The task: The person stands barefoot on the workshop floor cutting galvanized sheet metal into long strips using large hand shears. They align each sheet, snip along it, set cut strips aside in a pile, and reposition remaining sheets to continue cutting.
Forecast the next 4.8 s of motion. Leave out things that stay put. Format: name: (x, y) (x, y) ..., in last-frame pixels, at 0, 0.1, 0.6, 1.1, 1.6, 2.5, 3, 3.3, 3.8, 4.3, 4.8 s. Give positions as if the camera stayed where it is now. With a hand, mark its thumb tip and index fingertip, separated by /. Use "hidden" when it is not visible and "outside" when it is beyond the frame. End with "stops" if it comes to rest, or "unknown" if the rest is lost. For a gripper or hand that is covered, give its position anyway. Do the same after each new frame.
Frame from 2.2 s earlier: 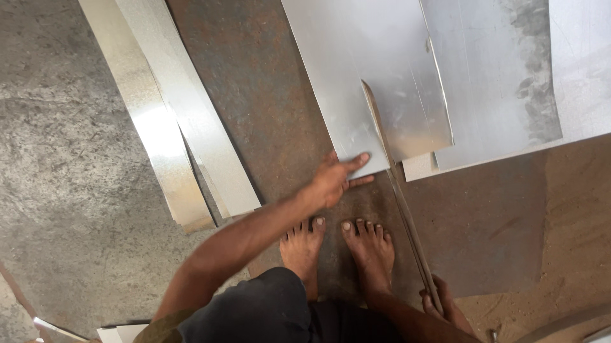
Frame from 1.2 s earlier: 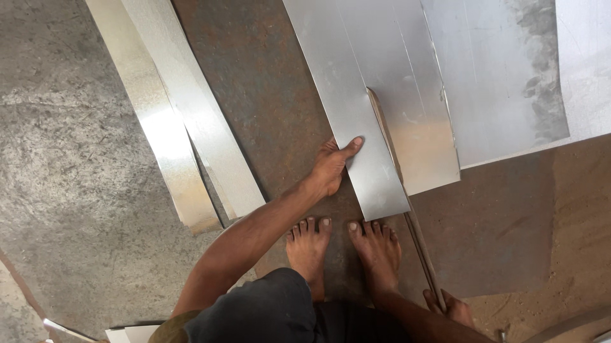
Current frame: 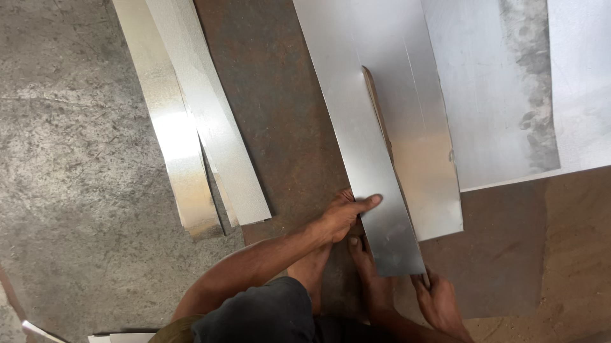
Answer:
large iron hand shears: (391, 157) (391, 148) (381, 120) (360, 51) (373, 103) (406, 159) (404, 154) (395, 135) (387, 105) (377, 113) (359, 119)
galvanized metal sheet: (387, 114) (386, 111) (384, 110) (381, 84) (401, 71) (409, 121) (409, 125) (411, 131) (433, 139) (432, 146) (425, 143)
long galvanized metal strip: hidden hidden hidden hidden hidden hidden hidden hidden (366, 159) (290, 143) (222, 112)
left hand: (378, 197)/(379, 198) (379, 197)/(381, 198) (380, 203)/(383, 205) (379, 191)/(382, 191) (275, 138)/(293, 145) (382, 179)/(385, 173) (384, 187)/(386, 185) (389, 206)/(392, 201) (393, 220)/(396, 214) (302, 109)/(303, 104) (211, 60)/(164, 44)
right hand: (412, 272)/(423, 267) (415, 263)/(424, 250) (407, 248)/(410, 240) (395, 198)/(400, 186) (391, 187)/(402, 202) (434, 258)/(440, 253) (428, 243)/(435, 247) (424, 235)/(426, 233) (421, 212)/(428, 202) (396, 209)/(417, 207) (437, 217)/(481, 195)

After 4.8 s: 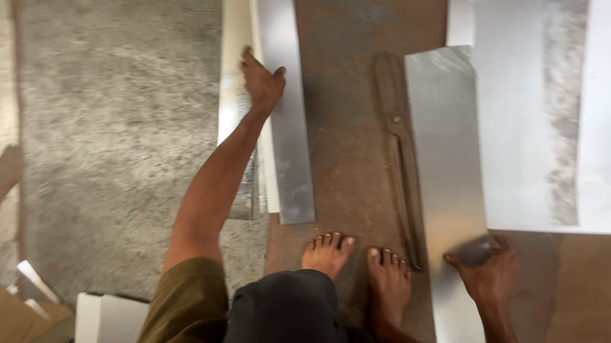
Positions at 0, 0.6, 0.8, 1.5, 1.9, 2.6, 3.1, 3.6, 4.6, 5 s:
large iron hand shears: (399, 148) (399, 148) (399, 148) (399, 203) (421, 211) (421, 226) (419, 229) (419, 230) (420, 235) (423, 245)
galvanized metal sheet: (449, 186) (471, 131) (415, 120) (402, 88) (395, 84) (398, 109) (399, 107) (396, 108) (396, 124) (397, 142)
long galvanized metal strip: (288, 110) (300, 114) stops
left hand: (286, 67)/(252, 45) (423, 228)/(421, 194) (406, 204)/(406, 192) (397, 143)/(398, 128) (394, 121)/(389, 111) (404, 156)/(399, 148) (404, 156)/(398, 149) (399, 151)/(395, 146) (405, 192)/(402, 188) (403, 186)/(400, 184)
right hand: (449, 257)/(494, 245) (516, 127)/(513, 123) (528, 97)/(535, 83) (404, 254)/(427, 242) (408, 304)/(412, 292) outside/(425, 334) outside/(430, 339) (431, 340)/outside outside (430, 342)/outside

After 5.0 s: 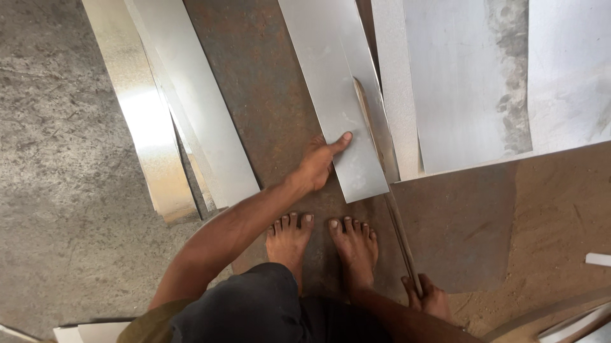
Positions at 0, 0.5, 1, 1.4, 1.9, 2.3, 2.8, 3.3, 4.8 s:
large iron hand shears: (390, 189) (385, 181) (373, 140) (376, 142) (369, 110) (366, 100) (355, 60) (363, 86) (376, 125)
galvanized metal sheet: (339, 91) (341, 104) (340, 117) (340, 110) (340, 111) (339, 103) (331, 93) (310, 1) (346, 141)
left hand: (352, 140)/(351, 137) (360, 174)/(361, 171) (367, 189)/(368, 184) (351, 141)/(351, 138) (357, 156)/(358, 152) (354, 143)/(354, 139) (349, 137)/(350, 134) (274, 69)/(293, 82) (367, 176)/(370, 171)
right hand: (406, 278)/(415, 286) (407, 279)/(408, 283) (404, 260)/(414, 253) (400, 252)/(410, 263) (399, 241)/(407, 225) (397, 228)/(399, 213) (382, 189)/(392, 179) (377, 176)/(389, 180) (398, 259)/(404, 240)

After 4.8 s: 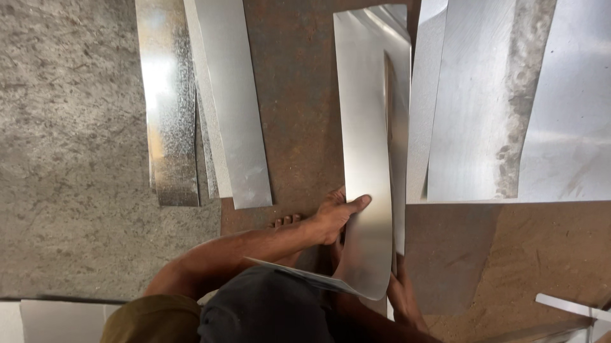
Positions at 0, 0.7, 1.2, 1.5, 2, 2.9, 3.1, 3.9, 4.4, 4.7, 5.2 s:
large iron hand shears: (390, 148) (391, 123) (392, 125) (384, 127) (368, 132) (368, 132) (368, 132) (377, 208) (386, 198) (381, 204) (375, 204)
galvanized metal sheet: (368, 157) (367, 158) (367, 167) (338, 151) (222, 53) (261, 86) stops
narrow metal offcut: hidden hidden (404, 148) (404, 148) (406, 167) hidden hidden hidden hidden hidden hidden
stained galvanized metal sheet: (484, 100) (484, 100) (484, 100) (484, 100) (484, 100) (503, 110) (509, 112) (379, 82) (399, 56) (392, 78) (397, 100)
left hand: (368, 192)/(371, 189) (369, 204)/(371, 200) (369, 211)/(370, 205) (341, 139)/(335, 134) outside (343, 194)/(345, 180) (358, 164)/(350, 148) (335, 172)/(334, 164) (356, 96)/(357, 89) (355, 126)/(351, 109) (355, 143)/(353, 128)
right hand: (377, 276)/(385, 258) (380, 237)/(388, 227) (381, 221)/(390, 205) (374, 212)/(387, 209) (391, 228)/(414, 220) (481, 183)/(520, 177) (484, 189)/(489, 184) (356, 219)/(380, 205) (351, 255)/(357, 244) (327, 241)/(331, 235) (369, 311)/(368, 304)

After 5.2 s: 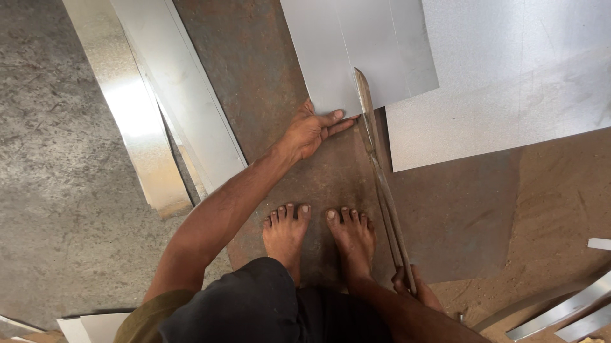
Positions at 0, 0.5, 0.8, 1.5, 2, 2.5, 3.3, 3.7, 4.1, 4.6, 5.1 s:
large iron hand shears: (378, 173) (374, 176) (378, 176) (382, 178) (378, 170) (370, 130) (355, 84) (353, 90) (343, 42) (342, 47) (369, 143)
stained galvanized metal sheet: (363, 55) (356, 46) (361, 65) (365, 80) (368, 102) (366, 94) (367, 94) (365, 90) (359, 79) (368, 82) (379, 108)
left hand: (341, 113)/(337, 97) (336, 100)/(333, 94) (344, 130)/(341, 121) (354, 176)/(352, 169) (350, 158)/(352, 154) (353, 163)/(355, 163) (357, 177)/(357, 177) (355, 176)/(357, 176) (359, 179)/(362, 174) (319, 147)/(320, 159) (293, 155)/(331, 174)
right hand: (398, 282)/(396, 275) (392, 277)/(399, 287) (398, 278)/(400, 270) (399, 272)/(402, 271) (400, 273)/(406, 265) (396, 250)/(401, 248) (386, 229)/(392, 210) (383, 214)/(385, 210) (378, 179)/(384, 164) (362, 172)/(377, 172) (391, 229)/(399, 237)

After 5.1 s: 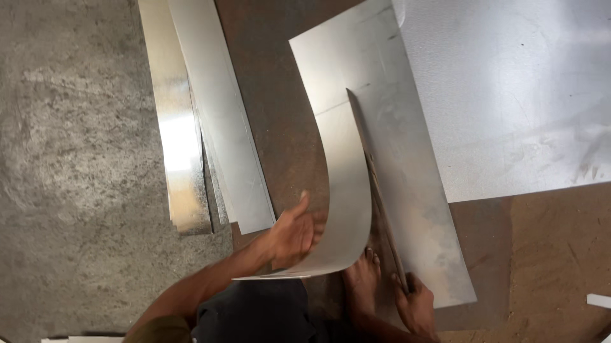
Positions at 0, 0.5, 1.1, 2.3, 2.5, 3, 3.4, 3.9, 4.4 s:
large iron hand shears: (375, 186) (383, 167) (373, 149) (355, 145) (355, 145) (355, 145) (355, 145) (355, 145) (385, 208)
stained galvanized metal sheet: (387, 152) (391, 161) (388, 167) (407, 164) (410, 162) (422, 159) (462, 142) (344, 89) (363, 87)
long galvanized metal strip: hidden hidden hidden (255, 94) (229, 112) (221, 105) stops
left hand: (308, 191)/(340, 213) (367, 191)/(364, 184) (365, 203)/(366, 198) (241, 12)/(238, 22) (215, 39)/(195, 33) (330, 167)/(325, 138) (337, 120)/(341, 101) (319, 154)/(315, 156) (347, 155)/(346, 136)
right hand: (393, 273)/(401, 283) (410, 282)/(413, 271) (400, 267)/(401, 262) (392, 239)/(411, 230) (411, 247)/(447, 228) (467, 236)/(479, 241) (348, 257)/(347, 242) (388, 246)/(405, 230) (388, 241)/(407, 226)

